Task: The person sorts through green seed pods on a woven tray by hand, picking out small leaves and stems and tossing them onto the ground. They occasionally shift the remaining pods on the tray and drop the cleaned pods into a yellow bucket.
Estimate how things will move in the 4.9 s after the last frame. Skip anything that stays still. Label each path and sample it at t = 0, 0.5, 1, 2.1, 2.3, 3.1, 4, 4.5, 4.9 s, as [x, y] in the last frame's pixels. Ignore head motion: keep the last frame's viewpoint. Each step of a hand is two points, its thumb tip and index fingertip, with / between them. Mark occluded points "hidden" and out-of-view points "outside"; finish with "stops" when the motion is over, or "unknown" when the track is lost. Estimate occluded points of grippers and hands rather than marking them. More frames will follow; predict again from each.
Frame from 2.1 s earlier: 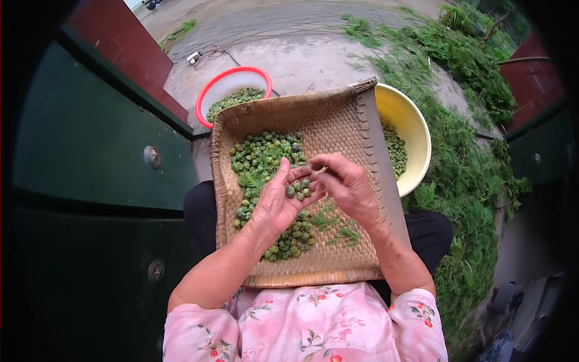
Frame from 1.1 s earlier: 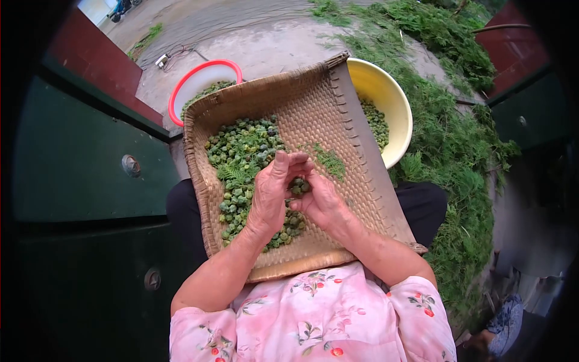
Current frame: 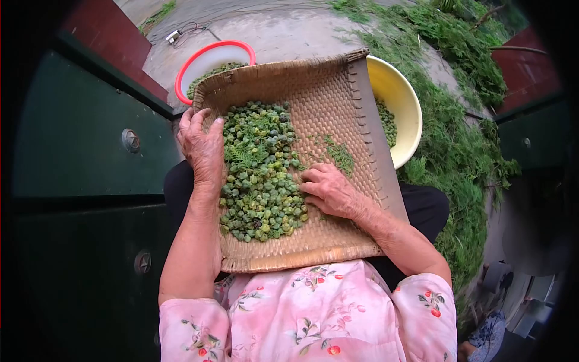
woven wicker tray: [297, 165] [295, 163] [293, 161] [292, 160] [293, 157] [295, 151] stops
leafy sprig with green pods: hidden hidden hidden [309, 153] [314, 145] [303, 144] [301, 153] [332, 132] [321, 137]
loose green leaf bits: [339, 155] [336, 147] [337, 125] stops
left hand: [219, 121]/[207, 111] [222, 125]/[213, 115] [222, 124]/[212, 115] [221, 123]/[212, 115] [222, 122]/[212, 111] [300, 147]/[298, 145] [295, 147]/[296, 152] [308, 162]/[311, 163] [296, 143]/[300, 141]
right hand: [311, 187]/[308, 182] [317, 170]/[309, 166] [331, 218]/[323, 215] [306, 158]/[304, 141] [319, 146]/[313, 136] [304, 152]/[300, 138] [300, 157]/[297, 152] [339, 128]/[327, 116] [323, 137]/[315, 123]

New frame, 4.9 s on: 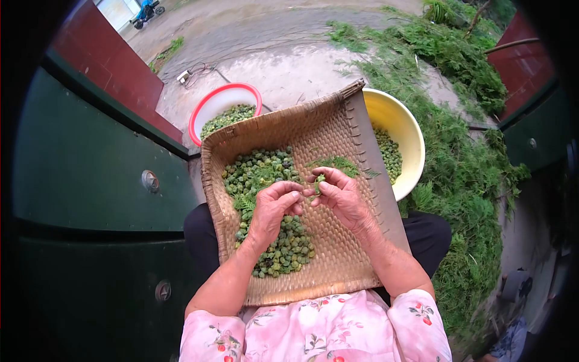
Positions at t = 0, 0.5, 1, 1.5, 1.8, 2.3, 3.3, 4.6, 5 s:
leafy sprig with green pods: [319, 184] [322, 182] [301, 198] [296, 200] [298, 204] [334, 170] hidden hidden hidden
left hand: [297, 191]/[301, 188] [309, 196]/[310, 202] [283, 178]/[304, 186] [274, 176]/[299, 185] [280, 177]/[305, 186] [304, 191]/[312, 195] [227, 161]/[231, 157] [221, 168]/[204, 161] [221, 168]/[205, 160]
right hand: [321, 184]/[314, 171] [323, 180]/[319, 171] [308, 200]/[304, 185] [311, 199]/[306, 185] [304, 208]/[299, 193] [347, 164]/[341, 166] [372, 156]/[368, 148] [299, 226]/[297, 215] [316, 264]/[310, 253]

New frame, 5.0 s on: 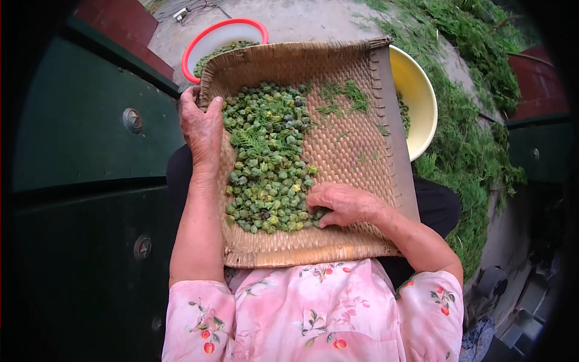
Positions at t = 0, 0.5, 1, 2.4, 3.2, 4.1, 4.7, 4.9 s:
woven wicker tray: [304, 152] [307, 151] [306, 151] [310, 147] [311, 149] [309, 150] [314, 145] [314, 145]
small yellow-green seed pod: hidden hidden hidden hidden [361, 184] [361, 184] [361, 155] [361, 149]
left hand: [218, 99]/[199, 89] [217, 98]/[198, 89] [218, 98]/[199, 89] [215, 98]/[199, 88] [215, 98]/[198, 88] [216, 96]/[198, 87] [243, 99]/[234, 82] [328, 143]/[330, 135]
right hand: [321, 223]/[314, 209] [329, 216]/[318, 205] [349, 160]/[346, 154] [345, 157]/[347, 149] [418, 127]/[416, 113] [387, 153]/[386, 144] [360, 163]/[360, 154] [362, 158]/[361, 144]

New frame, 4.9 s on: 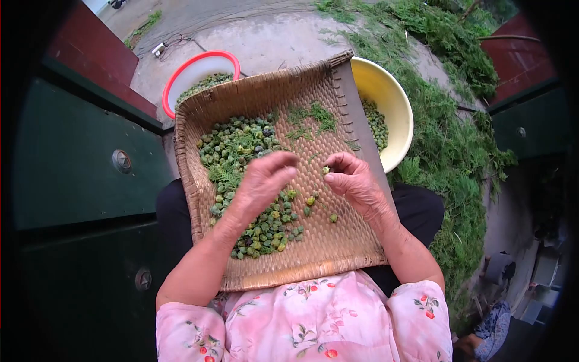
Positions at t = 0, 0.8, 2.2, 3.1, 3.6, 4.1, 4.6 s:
small yellow-green seed pod: [326, 170] [307, 183] hidden hidden hidden hidden hidden
left hand: [292, 169]/[295, 161] [300, 185]/[297, 183] [297, 182]/[297, 188] [243, 138]/[242, 123] [204, 139]/[192, 128] stops
right hand: [327, 179]/[326, 164] [310, 188]/[312, 179] [304, 188]/[310, 183] [369, 150]/[369, 139] [317, 204]/[310, 195] [388, 140]/[386, 126] [325, 217]/[323, 207]

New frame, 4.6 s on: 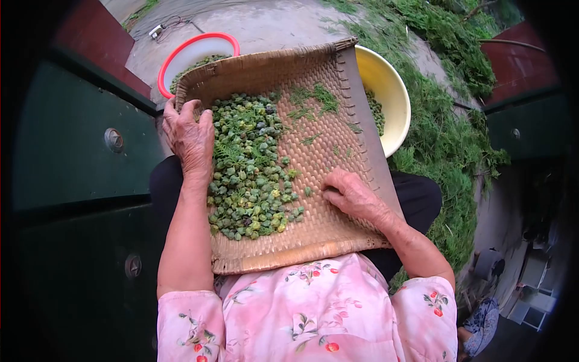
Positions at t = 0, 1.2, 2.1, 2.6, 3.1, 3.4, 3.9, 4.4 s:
yellowish seed pod: [327, 193] hidden [306, 152] [314, 155] hidden hidden hidden hidden
small bunch of green seed pods: hidden hidden hidden hidden hidden [303, 148] [291, 156] hidden
left hand: [206, 113]/[196, 103] [202, 115]/[186, 101] [246, 124]/[238, 110] [290, 144]/[287, 150] [266, 121]/[263, 117] [201, 112]/[186, 101] [192, 120]/[172, 112] [193, 122]/[179, 115]
right hand: [327, 198]/[325, 188] [293, 168]/[292, 148] [311, 148]/[304, 137] [315, 151]/[310, 139] [288, 160]/[283, 146] [298, 149]/[294, 141] [287, 158]/[284, 155] [284, 176]/[287, 170]

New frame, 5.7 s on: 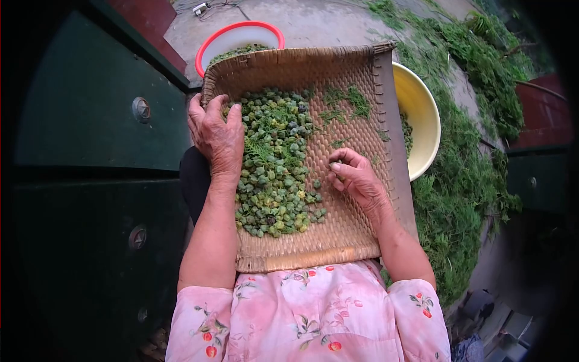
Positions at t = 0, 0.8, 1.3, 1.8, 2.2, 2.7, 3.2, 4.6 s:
small bunch of green seed pods: [337, 164] [338, 173] [335, 183] [332, 182] [340, 166] [342, 162] [347, 165] hidden
left hand: [235, 109]/[223, 99] [236, 108]/[224, 99] [236, 108]/[224, 98] [234, 108]/[222, 97] [327, 168]/[320, 160] [333, 167]/[325, 162] [328, 156]/[324, 156] [244, 109]/[229, 93]
right hand: [331, 171]/[328, 166] [327, 182]/[326, 175] [330, 190]/[328, 185] [324, 176]/[323, 172] [337, 161]/[336, 154] [341, 160]/[341, 153] [354, 149]/[350, 147] [317, 189]/[315, 177]

